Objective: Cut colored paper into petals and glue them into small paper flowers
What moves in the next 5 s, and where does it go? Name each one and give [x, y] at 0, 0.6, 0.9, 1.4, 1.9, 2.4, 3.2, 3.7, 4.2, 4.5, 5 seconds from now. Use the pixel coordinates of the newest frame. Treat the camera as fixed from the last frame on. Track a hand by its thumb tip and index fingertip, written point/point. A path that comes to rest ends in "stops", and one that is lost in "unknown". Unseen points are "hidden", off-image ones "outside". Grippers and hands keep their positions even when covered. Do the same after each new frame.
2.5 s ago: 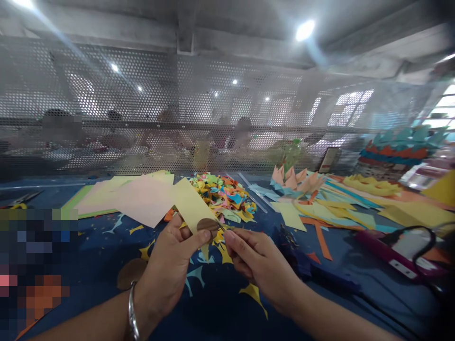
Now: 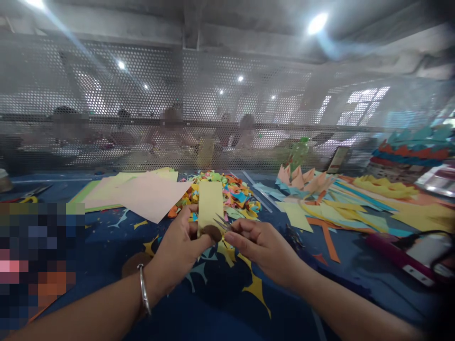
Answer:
pale yellow paper strip: [210, 205] [217, 212] [215, 197] [224, 200] [222, 211] [220, 204] [227, 208] [229, 210] [234, 215] [234, 222] [232, 225]
brown cardboard circle: [211, 234] [217, 235] [206, 225] [209, 227] [213, 232] [209, 229] [215, 235] stops
small thread snips: [229, 226] [233, 227] [227, 231] [229, 233] [230, 232] [229, 232] [232, 235] stops
left hand: [219, 235]/[211, 208] [231, 236]/[225, 232] [214, 225]/[214, 224] [219, 228]/[219, 228] [225, 234]/[224, 235] [219, 228]/[218, 233] [226, 236]/[227, 237] [222, 233]/[217, 250] [222, 232]/[216, 247] [224, 233]/[227, 236] [227, 236]/[229, 239]
right hand: [224, 233]/[238, 247] [224, 238]/[230, 241] [223, 234]/[230, 247] [228, 226]/[229, 253] [229, 225]/[232, 253] [229, 226]/[231, 254] [230, 228]/[238, 256] [231, 227]/[239, 254] [230, 228]/[241, 254] [231, 231]/[243, 255] [231, 231]/[245, 256]

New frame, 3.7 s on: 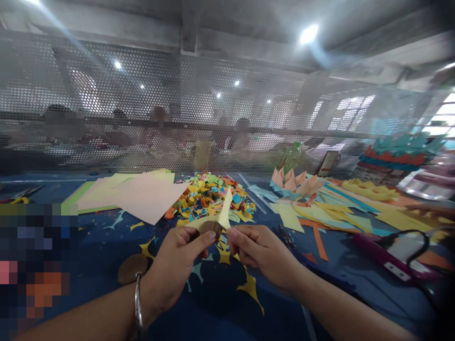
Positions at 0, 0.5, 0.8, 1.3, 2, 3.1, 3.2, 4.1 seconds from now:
pale yellow paper strip: [225, 211] [230, 216] [230, 223] [227, 226] [225, 230] [214, 222] [214, 223] [222, 241]
left hand: [218, 233]/[213, 250] [218, 232]/[212, 247] [220, 233]/[223, 237] [222, 236]/[225, 240] [219, 235]/[217, 238] [217, 239]/[220, 238] [217, 240]/[220, 240] [215, 245]/[221, 243]
right hand: [227, 227]/[234, 254] [226, 229]/[236, 254] [227, 231]/[237, 255] [227, 232]/[239, 256] [227, 232]/[239, 256] [227, 233]/[241, 256] [227, 233]/[241, 257] [226, 237]/[241, 259]

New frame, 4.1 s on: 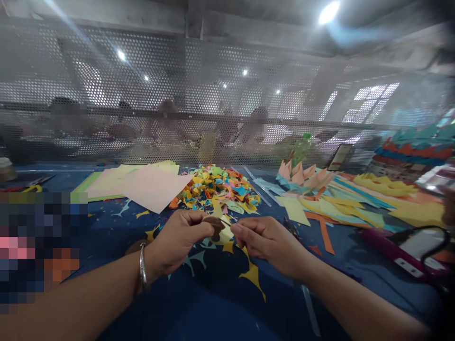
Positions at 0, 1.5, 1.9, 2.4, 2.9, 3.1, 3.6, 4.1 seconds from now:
brown cardboard circle: [213, 225] [214, 238] [215, 241] [213, 243] [217, 244] [218, 243] [220, 231] [217, 230]
small thread snips: [230, 225] [229, 235] [229, 237] [229, 238] [229, 226] [229, 232] [236, 225] [230, 227]
left hand: [219, 233]/[225, 232] [214, 248]/[219, 251] [216, 251]/[215, 256] [217, 250]/[212, 256] [219, 252]/[216, 256] [221, 257]/[212, 261] [230, 231]/[229, 241] [227, 233]/[225, 240]
right hand: [229, 226]/[244, 248] [229, 237]/[248, 255] [228, 240]/[244, 257] [227, 241]/[246, 258] [226, 231]/[239, 244] [222, 244]/[232, 245] [227, 233]/[235, 236] [227, 232]/[238, 250]

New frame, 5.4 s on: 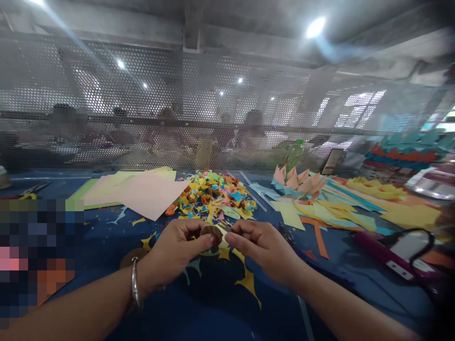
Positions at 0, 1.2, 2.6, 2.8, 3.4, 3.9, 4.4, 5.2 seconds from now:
pale yellow paper strip: [223, 235] [222, 234] [222, 239] [222, 243] [203, 218] [208, 223] stops
brown cardboard circle: [211, 235] [212, 237] [208, 285] stops
brown cardboard circle: [132, 260] [132, 260] [132, 260] [132, 260] [132, 260] [132, 260] [176, 251] [230, 240]
small thread snips: [230, 229] [231, 235] [236, 221] [235, 221] [234, 223] [234, 226] [229, 228] [234, 222]
left hand: [219, 239]/[209, 249] [218, 243]/[212, 255] [215, 241]/[206, 242] [211, 249]/[211, 241] [184, 207]/[185, 203] [157, 228]/[161, 224] [184, 244]/[179, 240] [163, 204]/[163, 207]
right hand: [226, 234]/[241, 249] [225, 241]/[240, 255] [231, 228]/[251, 242] [230, 229]/[249, 243] [230, 228]/[248, 241] [227, 232]/[243, 242] [223, 236]/[235, 245] [229, 230]/[230, 235]

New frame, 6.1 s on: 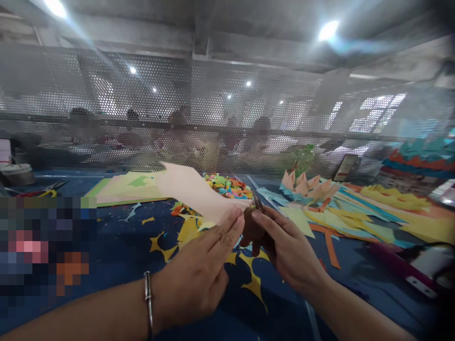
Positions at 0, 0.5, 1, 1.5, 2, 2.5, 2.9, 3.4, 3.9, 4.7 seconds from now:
brown cardboard circle: [250, 225] [254, 227] [254, 242] [262, 220] [244, 228] [246, 229] [254, 217] [235, 224] [223, 224] [217, 224]
small thread snips: [259, 207] [264, 207] [260, 220] [277, 202] [254, 213] [253, 213] [273, 206] [248, 215] [241, 225] [245, 219]
pale pink paper sheet: [199, 192] [206, 211] [204, 224] [185, 165] [220, 198] [210, 203] [193, 191] [199, 199] [195, 199] [194, 200]
left hand: [219, 262]/[249, 221] [214, 247]/[232, 233] [175, 207]/[171, 196] [160, 184]/[161, 186] [203, 211]/[200, 200] [202, 202]/[211, 208] [206, 196]/[219, 192] [231, 223]/[235, 211] [217, 218]/[225, 212] [222, 220]/[218, 210]
right hand: [252, 212]/[250, 219] [249, 212]/[252, 220] [244, 229]/[252, 236] [260, 206]/[260, 214] [241, 215]/[242, 225] [241, 216]/[241, 225] [254, 206]/[255, 215] [231, 220]/[234, 219] [223, 235]/[224, 213] [234, 220]/[237, 233]

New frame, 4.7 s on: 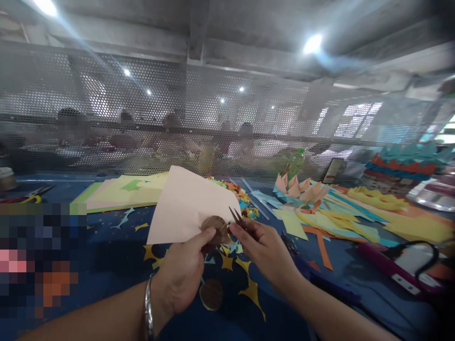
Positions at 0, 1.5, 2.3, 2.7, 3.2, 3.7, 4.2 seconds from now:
small thread snips: [241, 224] [243, 226] [237, 229] [233, 232] [232, 232] [236, 234] [239, 238]
pale pink paper sheet: [191, 206] [192, 206] [188, 208] [189, 209] [192, 212] [196, 212] [200, 205]
left hand: [218, 226]/[214, 215] [223, 226]/[224, 219] [215, 220]/[213, 212] [213, 218]/[212, 211] [211, 223]/[214, 220] [218, 222]/[211, 207] [221, 223]/[221, 214]
right hand: [231, 225]/[233, 239] [225, 231]/[236, 244] [239, 219]/[233, 239] [231, 224]/[230, 248] [230, 223]/[234, 248] [233, 221]/[232, 244] [236, 223]/[238, 251]

